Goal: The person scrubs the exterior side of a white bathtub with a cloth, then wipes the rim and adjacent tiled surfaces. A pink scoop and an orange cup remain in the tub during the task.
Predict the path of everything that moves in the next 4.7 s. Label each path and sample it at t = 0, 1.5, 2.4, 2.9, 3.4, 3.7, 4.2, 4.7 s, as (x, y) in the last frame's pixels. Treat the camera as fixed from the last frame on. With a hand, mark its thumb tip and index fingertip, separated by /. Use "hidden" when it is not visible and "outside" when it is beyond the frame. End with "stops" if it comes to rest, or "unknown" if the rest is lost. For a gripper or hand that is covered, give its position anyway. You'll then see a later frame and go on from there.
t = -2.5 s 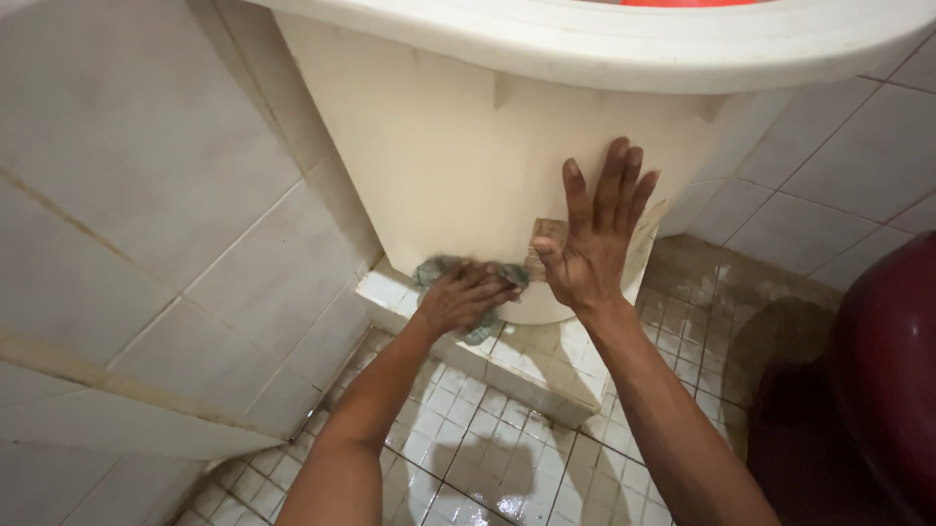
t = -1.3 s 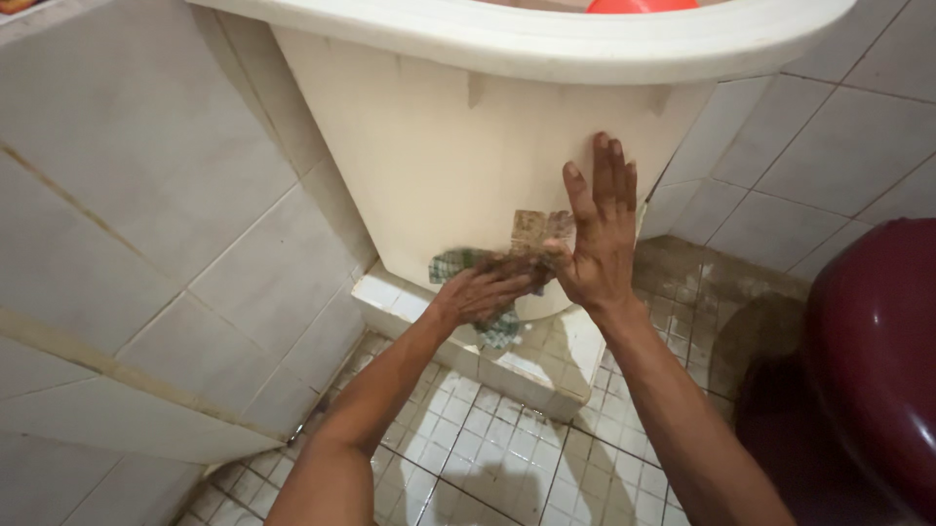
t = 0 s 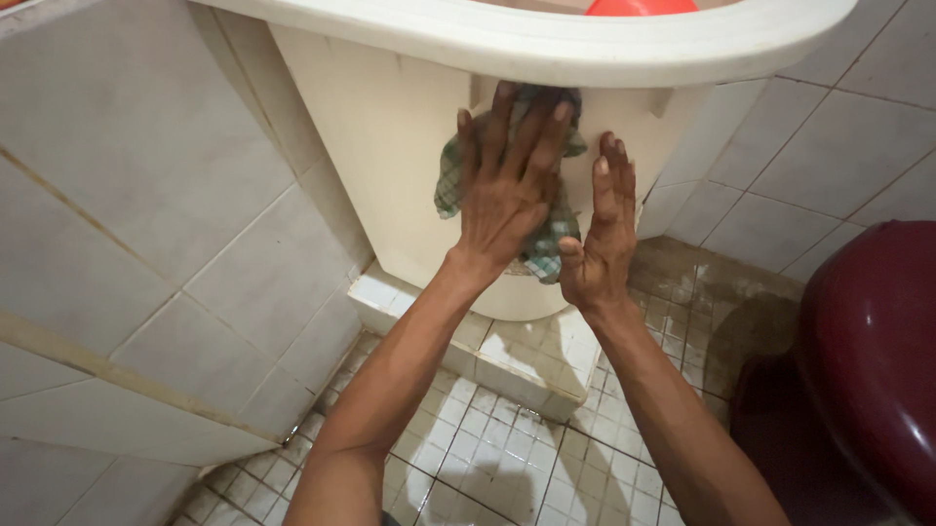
green checkered cloth: (512, 178) (543, 156) (595, 140) (577, 152) (586, 165) (586, 194) stops
left hand: (553, 165)/(558, 110) (608, 144)/(590, 83) (555, 158)/(567, 78) (519, 163)/(528, 107) (519, 186)/(525, 123) (528, 191)/(524, 132) (526, 193)/(526, 137) (525, 197)/(528, 142)
right hand: (564, 243)/(598, 160) (575, 238)/(618, 149) (534, 199)/(575, 148) (526, 165)/(570, 99) (531, 184)/(592, 140) (544, 202)/(608, 164) (537, 208)/(593, 172) (541, 206)/(600, 173)

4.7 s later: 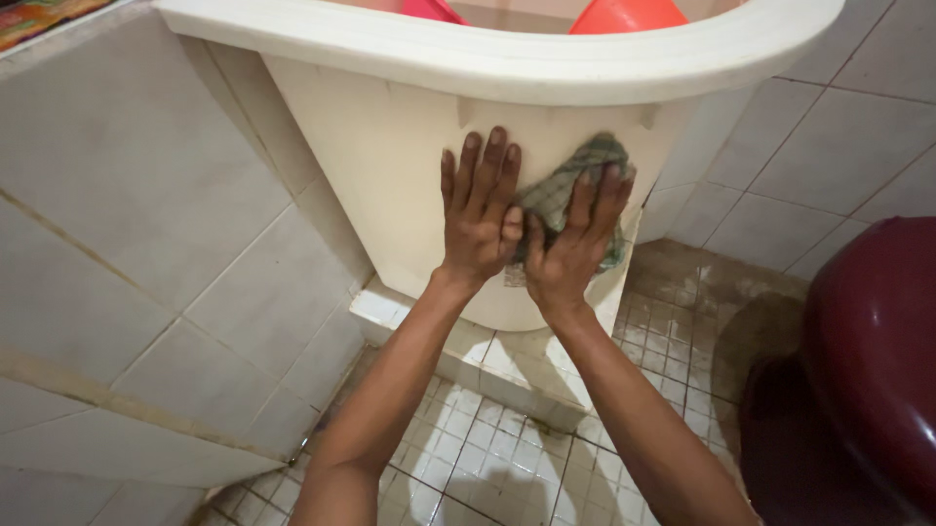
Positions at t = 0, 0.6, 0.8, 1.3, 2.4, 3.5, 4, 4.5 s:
green checkered cloth: (573, 202) (548, 272) (546, 284) (535, 306) (561, 287) (642, 188) (677, 206) (814, 91)
left hand: (513, 203)/(513, 148) (515, 211)/(510, 158) (516, 209)/(513, 157) (514, 209)/(509, 159) (519, 211)/(511, 160) (591, 194)/(600, 161) (609, 196)/(617, 165) (703, 75)/(680, 63)
right hand: (531, 211)/(586, 176) (518, 286)/(553, 258) (519, 295)/(554, 265) (511, 322)/(557, 297) (548, 288)/(598, 261) (624, 186)/(643, 127) (673, 212)/(695, 163) (764, 74)/(763, 38)

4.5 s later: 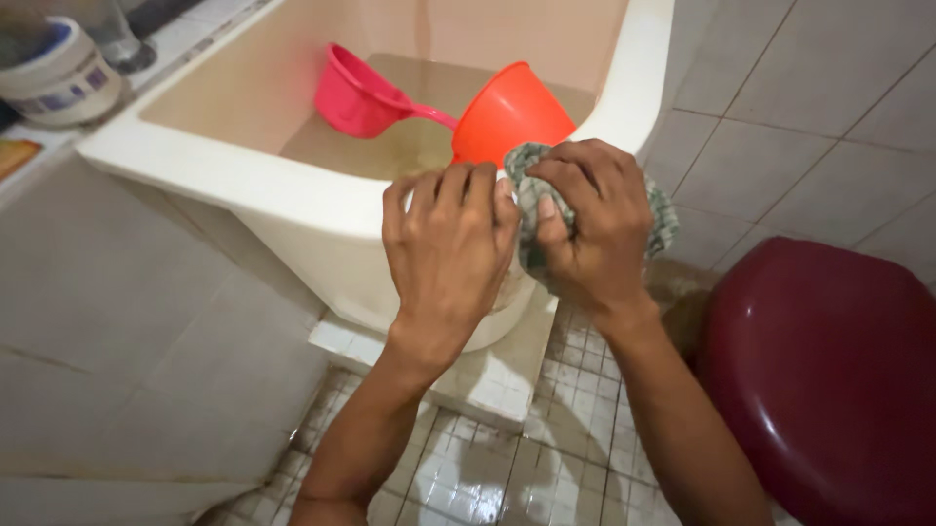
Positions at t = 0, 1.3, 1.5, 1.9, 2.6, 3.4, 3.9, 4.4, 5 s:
green checkered cloth: (578, 212) (556, 207) (551, 200) (559, 183) (564, 153) (597, 88) (626, 5) outside outside
left hand: (505, 190)/(490, 177) (515, 242)/(500, 208) (515, 243)/(496, 213) (520, 246)/(497, 215) (550, 227)/(514, 223) (587, 198)/(562, 199) (610, 177)/(586, 184) (641, 124)/(613, 138) (631, 43)/(605, 63)
right hand: (542, 197)/(538, 169) (522, 222)/(527, 185) (523, 215)/(524, 180) (525, 194)/(527, 157) (541, 174)/(533, 137) (572, 117)/(562, 80) (597, 59)/(590, 35) outside outside

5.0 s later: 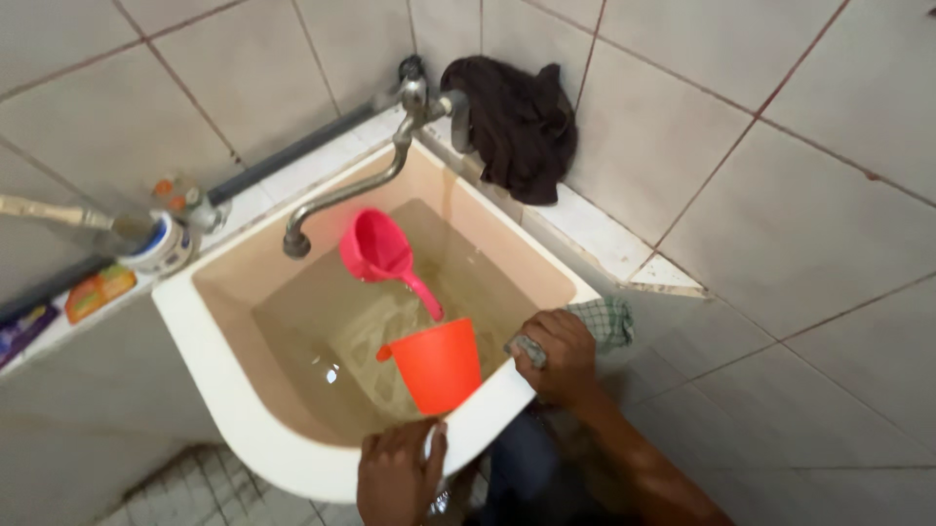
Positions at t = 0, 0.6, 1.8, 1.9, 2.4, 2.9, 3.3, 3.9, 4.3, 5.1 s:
green checkered cloth: (578, 329) (603, 286) (563, 354) (578, 347) (598, 337) (557, 363) (612, 342) (577, 354) (518, 372) (542, 356)
left hand: (440, 426)/(431, 420) (422, 347)/(413, 351) (423, 363)/(414, 377) (423, 362)/(414, 377) (426, 359)/(416, 376) (426, 360)/(417, 377) (425, 360)/(415, 377) (427, 360)/(418, 374) (427, 361)/(418, 374) (419, 364)/(415, 368)
right hand: (518, 347)/(523, 338) (541, 286)/(546, 274) (494, 361)/(497, 339) (515, 355)/(516, 336) (539, 328)/(553, 300) (503, 378)/(501, 345) (571, 333)/(568, 306) (529, 350)/(528, 322) (460, 395)/(456, 360) (497, 360)/(501, 338)

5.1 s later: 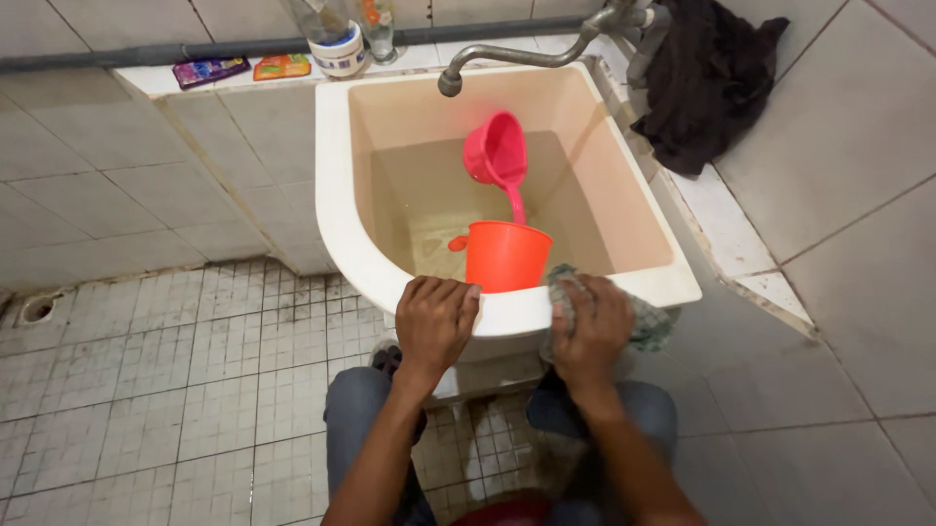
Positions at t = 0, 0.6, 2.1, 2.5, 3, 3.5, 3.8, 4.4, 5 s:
green checkered cloth: (607, 310) (592, 313) (575, 310) (627, 300) (584, 316) (616, 324) (593, 322) (661, 312) (656, 309)
left hand: (476, 289)/(469, 293) (475, 290)/(469, 295) (473, 287)/(466, 298) (468, 307)/(470, 287) (493, 315)/(490, 294) (513, 305)/(507, 290) stops
right hand: (556, 304)/(566, 282) (553, 347)/(555, 295) (516, 338)/(493, 308) (570, 324)/(551, 293) (521, 333)/(510, 300) (561, 314)/(568, 283) (534, 323)/(537, 295) (627, 301)/(632, 276) (641, 298)/(649, 273)

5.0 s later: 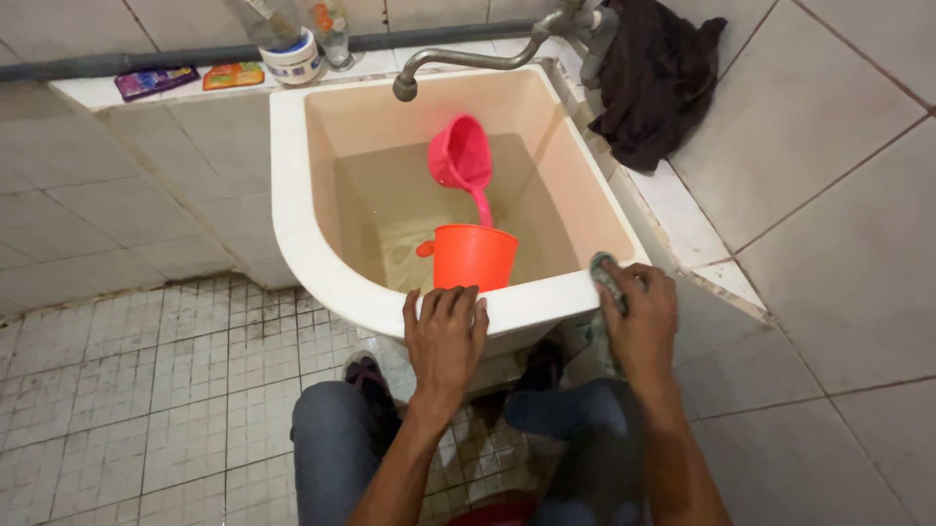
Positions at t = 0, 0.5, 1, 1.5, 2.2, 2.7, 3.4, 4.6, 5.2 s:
green checkered cloth: (614, 300) (641, 264) (624, 223) (607, 190) (629, 232) (633, 248) (617, 207) (608, 200) (591, 172)
left hand: (481, 304)/(472, 290) (558, 297)/(550, 278) (558, 290)/(548, 269) (557, 289)/(546, 268) (559, 294)/(549, 272) (557, 292)/(548, 271) (608, 230)/(599, 227) (586, 241)/(574, 237) (583, 243)/(569, 235)
right hand: (600, 290)/(606, 265) (632, 254)/(638, 233) (616, 205)/(620, 192) (598, 179)/(602, 164) (616, 212)/(621, 196) (622, 228)/(628, 212) (610, 192)/(613, 176) (600, 187)/(603, 170) (583, 159)/(586, 143)

